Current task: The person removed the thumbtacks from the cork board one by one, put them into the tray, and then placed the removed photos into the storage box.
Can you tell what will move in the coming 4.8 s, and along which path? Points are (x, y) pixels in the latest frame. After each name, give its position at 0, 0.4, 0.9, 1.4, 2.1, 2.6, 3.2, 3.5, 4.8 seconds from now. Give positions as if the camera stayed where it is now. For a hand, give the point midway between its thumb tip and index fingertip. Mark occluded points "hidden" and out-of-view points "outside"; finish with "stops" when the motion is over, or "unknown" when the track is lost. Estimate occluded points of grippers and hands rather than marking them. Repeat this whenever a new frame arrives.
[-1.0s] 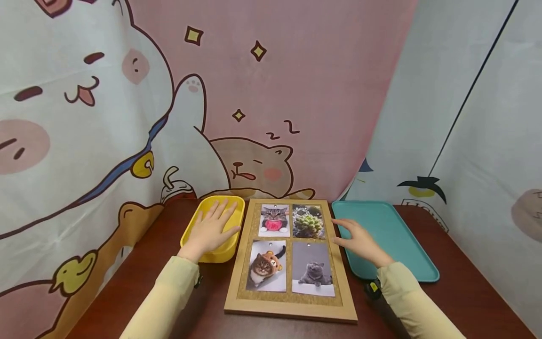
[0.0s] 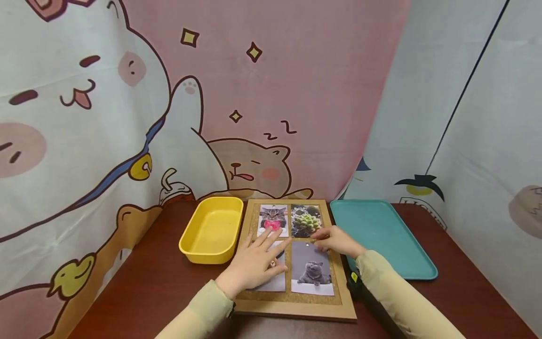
left hand: (296, 253) (306, 266) (310, 277) (313, 288) stops

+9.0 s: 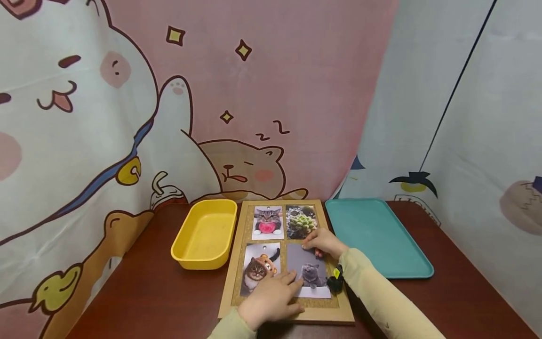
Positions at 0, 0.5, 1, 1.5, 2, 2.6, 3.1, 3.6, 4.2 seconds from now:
small silver thumbtack: (303, 247) (304, 246) (303, 247) (303, 247) (303, 247) (305, 243) (322, 228) (335, 221) (342, 224)
right hand: (309, 247) (309, 247) (308, 247) (309, 247) (308, 247) (311, 243) (327, 229) (341, 219) (349, 224)

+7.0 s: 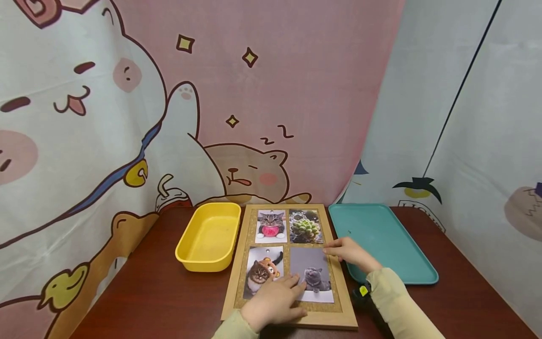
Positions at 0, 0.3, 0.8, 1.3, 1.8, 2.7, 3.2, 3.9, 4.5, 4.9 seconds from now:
right hand: (329, 249) (329, 249) (327, 263) (323, 281) (324, 284) unknown

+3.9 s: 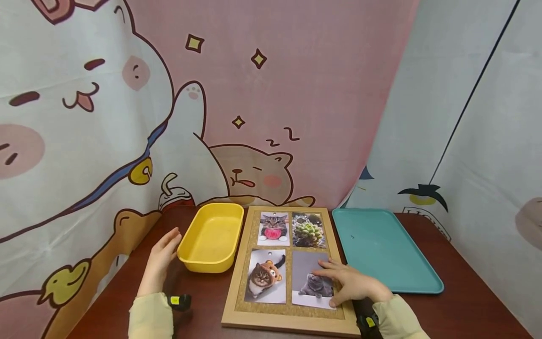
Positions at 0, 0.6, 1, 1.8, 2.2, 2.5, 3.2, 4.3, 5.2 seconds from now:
gray cat photo: (313, 279) (313, 278) (314, 278) (315, 280) (314, 279) (314, 279) (314, 279) (312, 271) (303, 253)
left hand: (184, 233) (190, 240) (191, 241) (190, 240) (191, 240) (192, 242) stops
right hand: (326, 288) (326, 287) (324, 284) (323, 271) (325, 263) (324, 267) (326, 261) (329, 252) (322, 237)

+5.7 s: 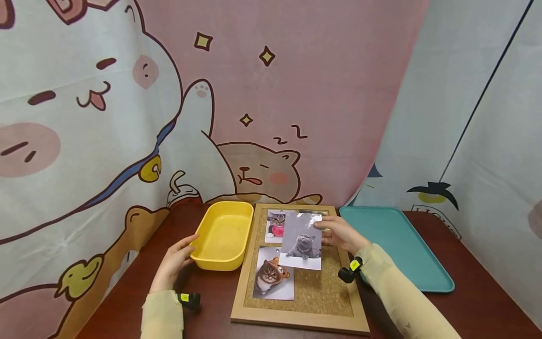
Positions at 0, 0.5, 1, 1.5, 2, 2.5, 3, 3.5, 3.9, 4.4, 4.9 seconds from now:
gray cat photo: (302, 240) (293, 236) (288, 228) (279, 224) (268, 223) (262, 225) (252, 224) (246, 224) (243, 225) (239, 227) (235, 229)
right hand: (319, 226) (311, 220) (307, 213) (297, 209) (288, 209) (281, 210) (273, 211) (267, 210) (263, 211) (260, 213) (253, 214)

